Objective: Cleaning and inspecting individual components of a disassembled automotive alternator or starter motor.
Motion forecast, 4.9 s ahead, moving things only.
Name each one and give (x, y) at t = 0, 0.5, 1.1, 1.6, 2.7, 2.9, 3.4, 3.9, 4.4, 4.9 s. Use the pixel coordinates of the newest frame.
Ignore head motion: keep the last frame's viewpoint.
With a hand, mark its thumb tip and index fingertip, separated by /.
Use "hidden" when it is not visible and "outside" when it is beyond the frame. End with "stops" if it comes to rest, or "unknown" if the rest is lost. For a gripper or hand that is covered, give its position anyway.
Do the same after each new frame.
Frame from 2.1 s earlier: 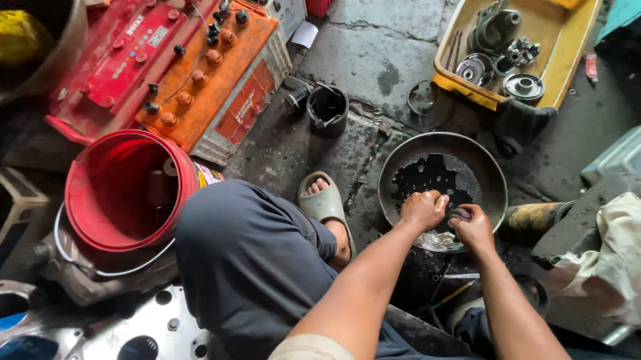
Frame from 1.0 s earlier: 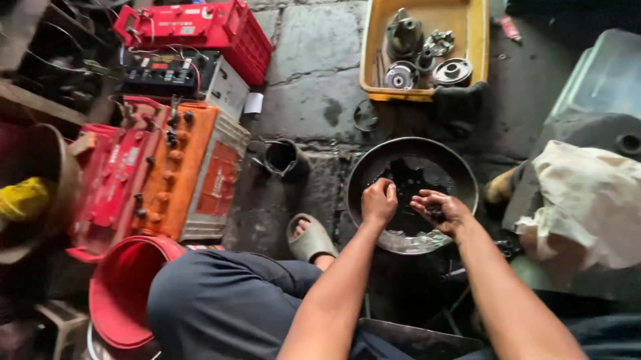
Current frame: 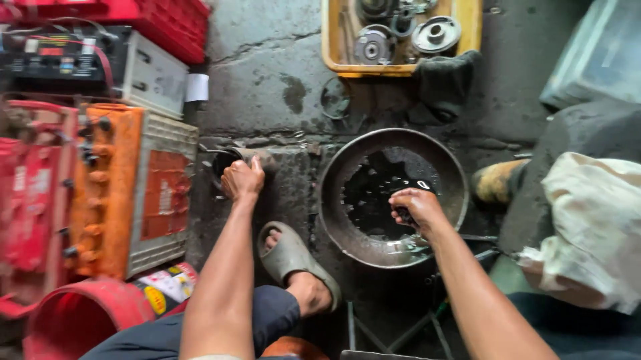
black cylindrical starter motor housing: (230, 170) (235, 229) (454, 320) outside outside outside outside outside outside outside
small dark purple cleaning rag: (405, 213) (364, 217) (426, 253) (504, 297) (454, 239) (459, 242) (462, 240) (438, 263) (413, 303) outside
left hand: (257, 156)/(245, 168) (225, 149)/(235, 175) outside/(280, 298) (308, 254)/(348, 224) (291, 254)/(326, 236) (293, 254)/(328, 236) (293, 256)/(329, 239) (302, 259)/(350, 236) (308, 264)/(357, 235) (306, 283)/(376, 232)
right hand: (394, 200)/(394, 198) (355, 186)/(333, 180) (486, 242)/(461, 234) (463, 320)/(452, 261) (437, 204)/(454, 224) (443, 205)/(462, 230) (447, 202)/(470, 232) (445, 293)/(433, 242) (446, 311)/(412, 292) outside

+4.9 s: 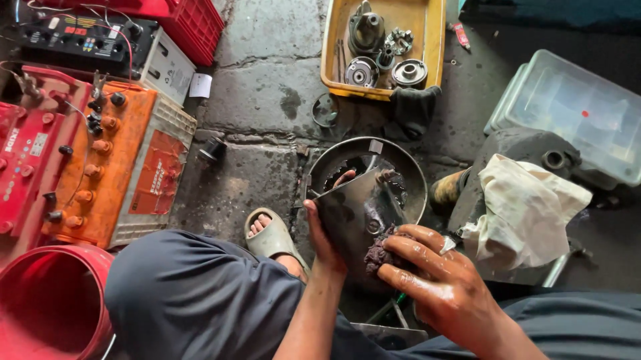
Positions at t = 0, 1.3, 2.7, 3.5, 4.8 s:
black cylindrical starter motor housing: (361, 222) (357, 217) (364, 224) (378, 230) (374, 248)
small dark purple cleaning rag: (382, 252) (399, 224) (392, 218) (392, 268) (420, 221)
left hand: (302, 200)/(354, 171) (301, 202)/(341, 176) (309, 200)/(354, 175) (323, 202)/(374, 183) (314, 204)/(385, 187)
right hand: (415, 286)/(383, 264) (410, 243)/(400, 215) (409, 236)/(403, 218) (419, 302)/(397, 286) (423, 240)/(423, 220)

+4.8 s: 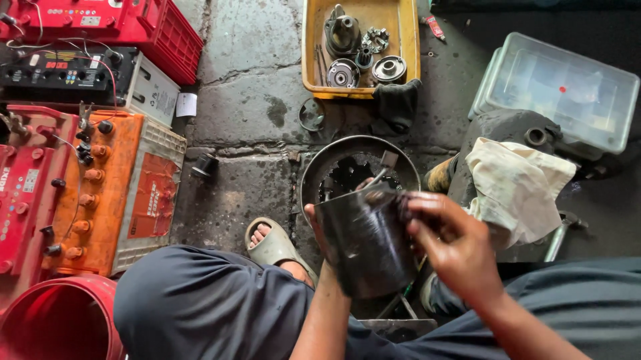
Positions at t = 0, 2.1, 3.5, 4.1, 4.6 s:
black cylindrical starter motor housing: (366, 240) hidden (382, 232) (391, 254) (380, 243)
small dark purple cleaning rag: (407, 209) hidden (420, 203) (415, 206) (396, 251)
right hand: (411, 227)/(409, 208) (423, 218)/(420, 207) (424, 217)/(421, 202) (419, 227)/(417, 210) (413, 258)/(404, 248)

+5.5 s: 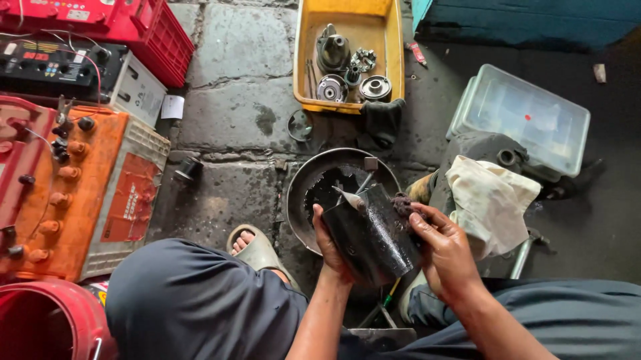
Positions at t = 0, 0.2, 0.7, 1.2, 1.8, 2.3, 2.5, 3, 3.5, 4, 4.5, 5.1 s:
black cylindrical starter motor housing: (371, 236) (370, 234) (365, 227) (375, 238) (379, 245) (362, 221) (366, 242) (362, 225) (369, 214) (367, 241) (362, 240) (352, 232)
small dark purple cleaning rag: (404, 206) (404, 210) (383, 257) (414, 210) (401, 193) (351, 247) (380, 201) (376, 262) (412, 210) (389, 264) (388, 186) (388, 222)
left hand: (311, 204)/(354, 200) (312, 203)/(359, 203) (317, 209)/(364, 197) (322, 205)/(365, 196) (328, 204)/(371, 199) (320, 207)/(372, 200) (326, 211)/(373, 207) (319, 201)/(366, 198) (331, 209)/(358, 202) (337, 216)/(362, 206) (341, 218)/(366, 208) (327, 215)/(357, 216)
right hand: (414, 220)/(407, 209) (414, 220)/(407, 208) (376, 279)/(380, 267) (417, 223)/(416, 201) (400, 200)/(394, 195) (370, 253)/(366, 228) (384, 218)/(382, 198) (395, 261)/(388, 238) (410, 214)/(403, 213) (401, 272)/(401, 245) (383, 190)/(381, 192) (389, 245)/(388, 221)

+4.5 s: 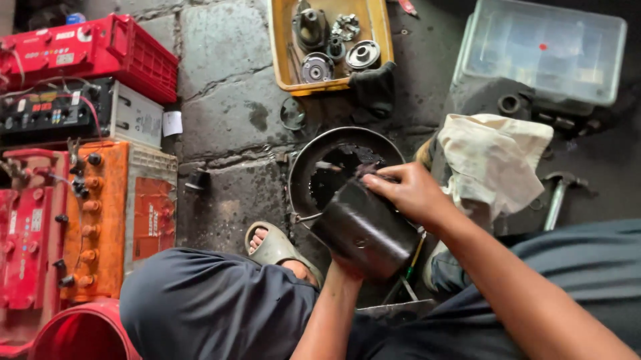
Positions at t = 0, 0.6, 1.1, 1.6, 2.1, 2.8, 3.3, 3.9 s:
black cylindrical starter motor housing: (365, 230) (355, 223) (337, 245) (344, 234) (361, 221) (350, 245) (247, 194) (213, 183)
small dark purple cleaning rag: (373, 175) (371, 218) (376, 254) (379, 230) (389, 193) (370, 205) (375, 207) (388, 231)
left hand: (339, 211)/(364, 197) (327, 210)/(357, 205) (327, 222)/(349, 200) (322, 212)/(341, 192) (348, 209)/(366, 200) (302, 240)/(331, 227) (230, 192)/(235, 191) (200, 188)/(201, 176)
right hand: (366, 181)/(368, 182) (376, 241)/(370, 217) (387, 268)/(380, 241) (380, 249)/(376, 221) (383, 225)/(385, 185) (370, 222)/(361, 206) (364, 216)/(362, 208) (377, 241)/(378, 232)

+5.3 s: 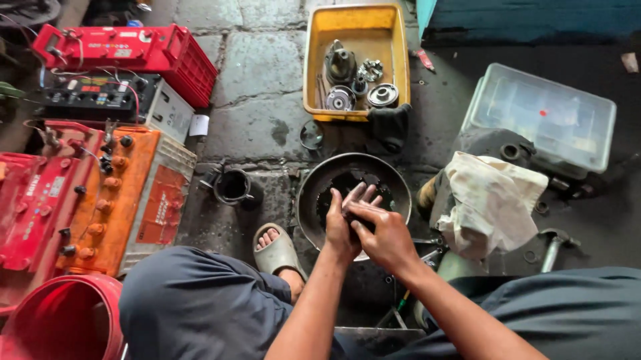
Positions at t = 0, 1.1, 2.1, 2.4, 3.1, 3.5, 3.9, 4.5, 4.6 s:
small dark purple cleaning rag: (353, 212) (339, 204) (348, 192) (334, 199) hidden hidden hidden hidden hidden
left hand: (332, 187)/(366, 180) (309, 191)/(334, 189) (314, 194)/(358, 198) (308, 195)/(346, 194) (301, 202)/(333, 195) (328, 195)/(350, 197) (353, 201)/(344, 191) (350, 220)/(351, 213) (340, 218)/(343, 212)
right hand: (354, 221)/(350, 200) (338, 193)/(335, 191) (339, 188)/(343, 185) (327, 194)/(327, 191) (355, 211)/(356, 211) (346, 204)/(343, 201) (354, 204)/(347, 202) (358, 195)/(364, 207) (355, 201)/(364, 208)

